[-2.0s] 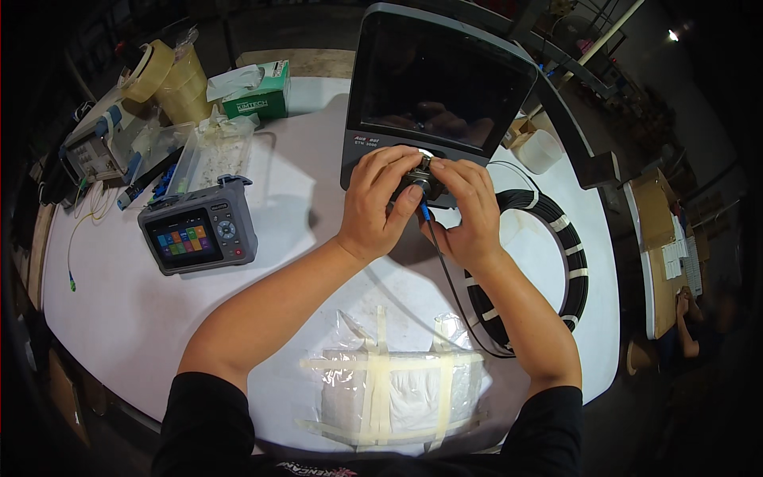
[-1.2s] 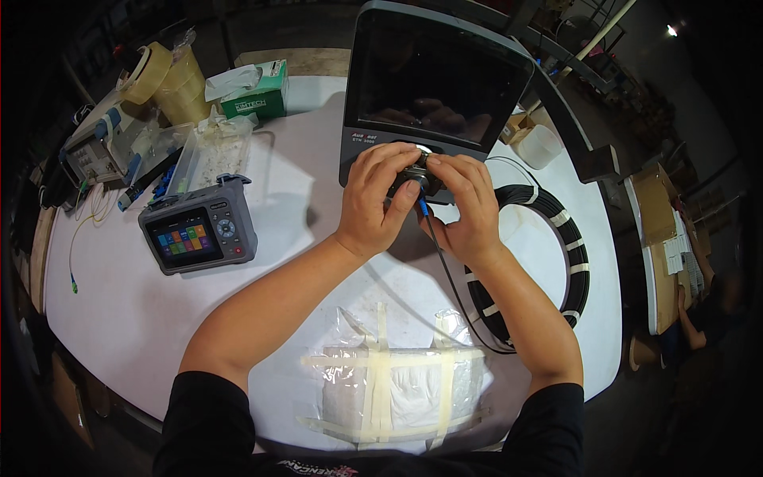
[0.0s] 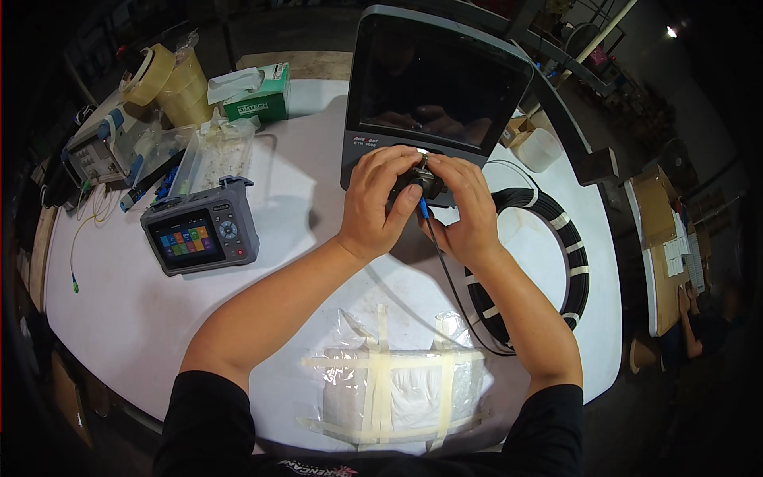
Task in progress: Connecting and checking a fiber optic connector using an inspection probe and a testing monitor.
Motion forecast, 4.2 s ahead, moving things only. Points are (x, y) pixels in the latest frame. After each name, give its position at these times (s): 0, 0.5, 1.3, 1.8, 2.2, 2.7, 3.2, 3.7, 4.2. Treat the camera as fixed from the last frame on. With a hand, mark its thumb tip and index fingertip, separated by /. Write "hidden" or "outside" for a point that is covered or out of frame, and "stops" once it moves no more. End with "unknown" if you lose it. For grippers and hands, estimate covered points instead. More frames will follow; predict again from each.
left hand: (418, 187)/(416, 159) (419, 187)/(416, 156) (422, 189)/(416, 157) (419, 186)/(414, 157) (420, 165)/(419, 147) (421, 163)/(423, 150) unknown

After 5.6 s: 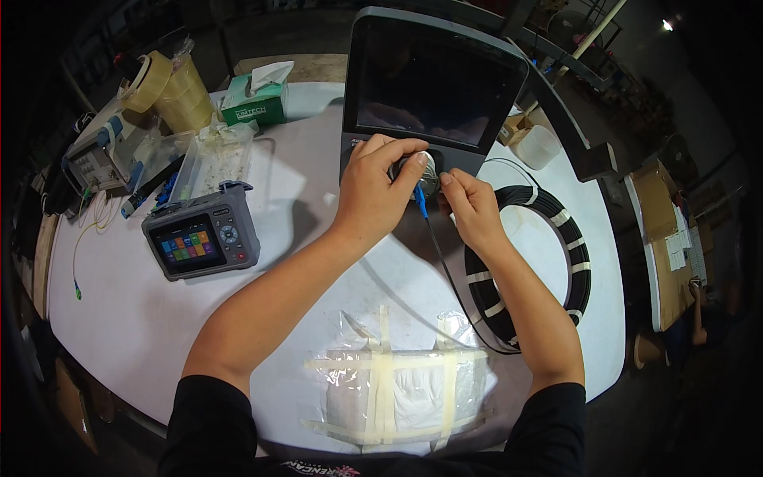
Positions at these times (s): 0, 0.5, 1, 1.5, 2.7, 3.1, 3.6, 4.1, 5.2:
blue fiber optic connector on black cable: (420, 199) (420, 199) (420, 199) (420, 199) (420, 199) (420, 199) (420, 199) (420, 199) (412, 340)
right hand: (441, 176)/(444, 203) (443, 181)/(442, 193) (443, 181)/(441, 193) (443, 184)/(442, 192) (445, 183)/(442, 194) (444, 178)/(437, 201) (430, 198)/(428, 158) (431, 200)/(427, 161) (422, 343)/(413, 332)

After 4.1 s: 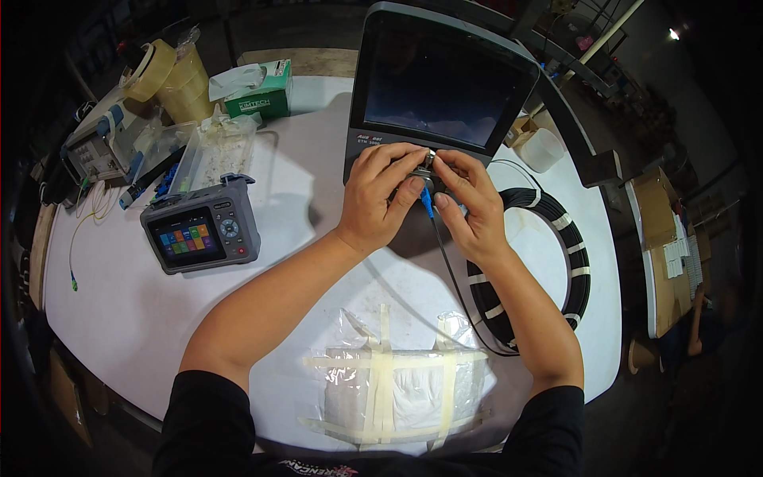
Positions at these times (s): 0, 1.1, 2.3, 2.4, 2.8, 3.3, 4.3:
blue fiber optic connector on black cable: (427, 200) (424, 341) (416, 385) stops
left hand: (425, 180)/(423, 155) (414, 169)/(417, 148) stops
right hand: (436, 199)/(433, 160) (424, 344)/(414, 333) (421, 388)/(417, 375) (424, 385)/(420, 369) (425, 381)/(420, 365) stops

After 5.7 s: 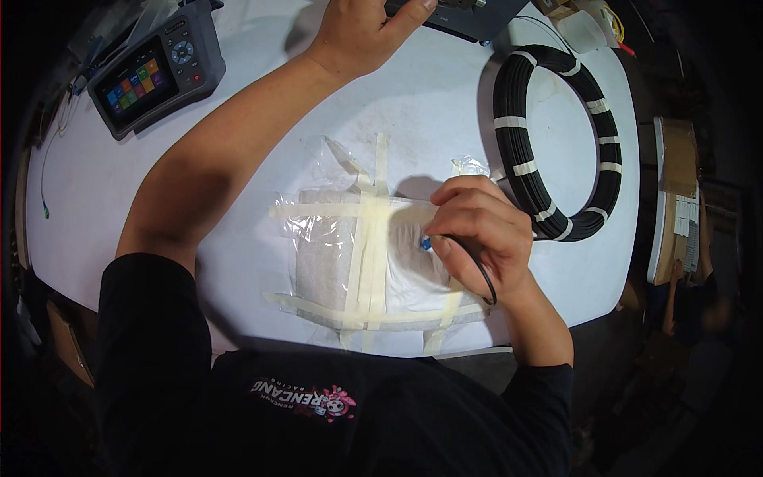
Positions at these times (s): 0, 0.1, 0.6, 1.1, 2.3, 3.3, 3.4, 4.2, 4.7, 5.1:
blue fiber optic connector on black cable: (427, 243) (436, 237) (438, 239) (452, 237) (442, 267) (454, 231) (451, 242) (455, 237) (450, 262) (447, 265)
right hand: (434, 235)/(438, 225) (437, 235)/(441, 226) (448, 234)/(450, 224) (460, 242)/(458, 228) (450, 261)/(449, 253) (459, 242)/(463, 230) (458, 242)/(460, 230) (469, 251)/(463, 229) (460, 269)/(455, 250) (454, 275)/(449, 257)

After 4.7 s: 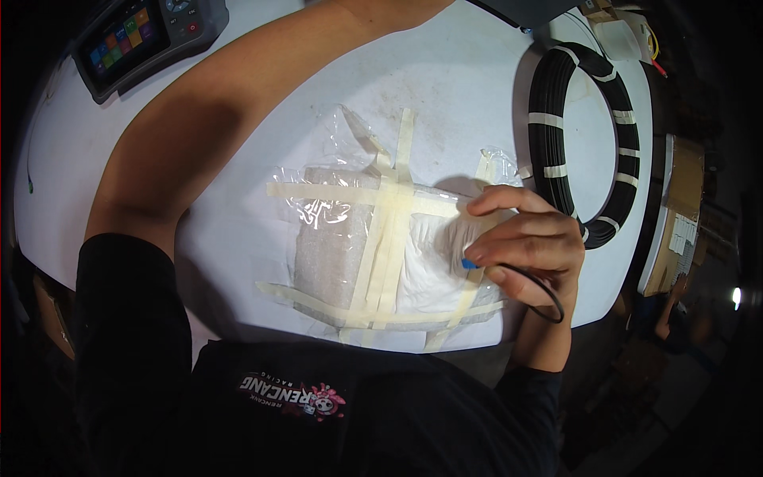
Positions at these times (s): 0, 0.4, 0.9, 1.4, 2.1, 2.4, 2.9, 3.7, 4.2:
blue fiber optic connector on black cable: (470, 264) (466, 266) (472, 246) (475, 235) (461, 270) (464, 263) (464, 267) (467, 269) (475, 248)
right hand: (479, 272)/(477, 252) (471, 277)/(470, 258) (475, 261)/(478, 243) (484, 240)/(485, 223) (468, 269)/(468, 253) (467, 270)/(467, 255) (469, 272)/(472, 254) (472, 267)/(472, 254) (474, 264)/(478, 250)

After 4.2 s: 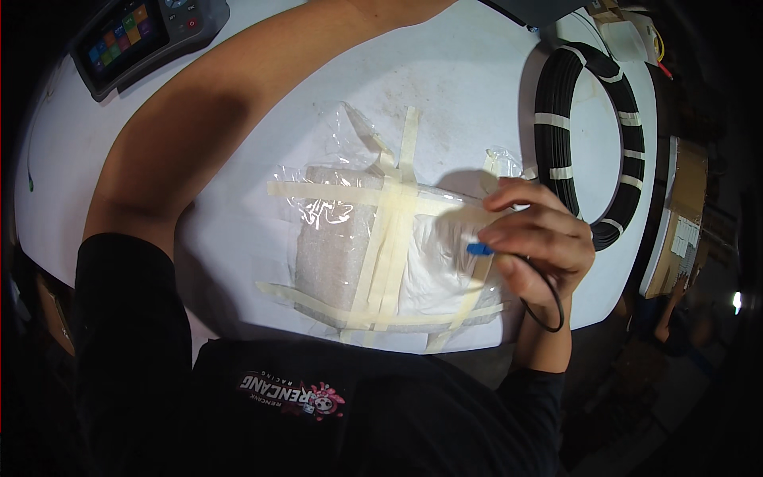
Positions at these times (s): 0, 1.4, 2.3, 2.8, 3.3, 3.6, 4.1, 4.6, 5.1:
blue fiber optic connector on black cable: (478, 249) (471, 254) (472, 255) (470, 263) (483, 245) (474, 252) (478, 249) (471, 265) (503, 212)
right hand: (477, 265)/(482, 251) (479, 255)/(483, 237) (481, 264)/(480, 241) (483, 270)/(481, 252) (496, 253)/(492, 236) (487, 263)/(485, 243) (493, 254)/(490, 241) (486, 265)/(481, 253) (510, 223)/(515, 209)

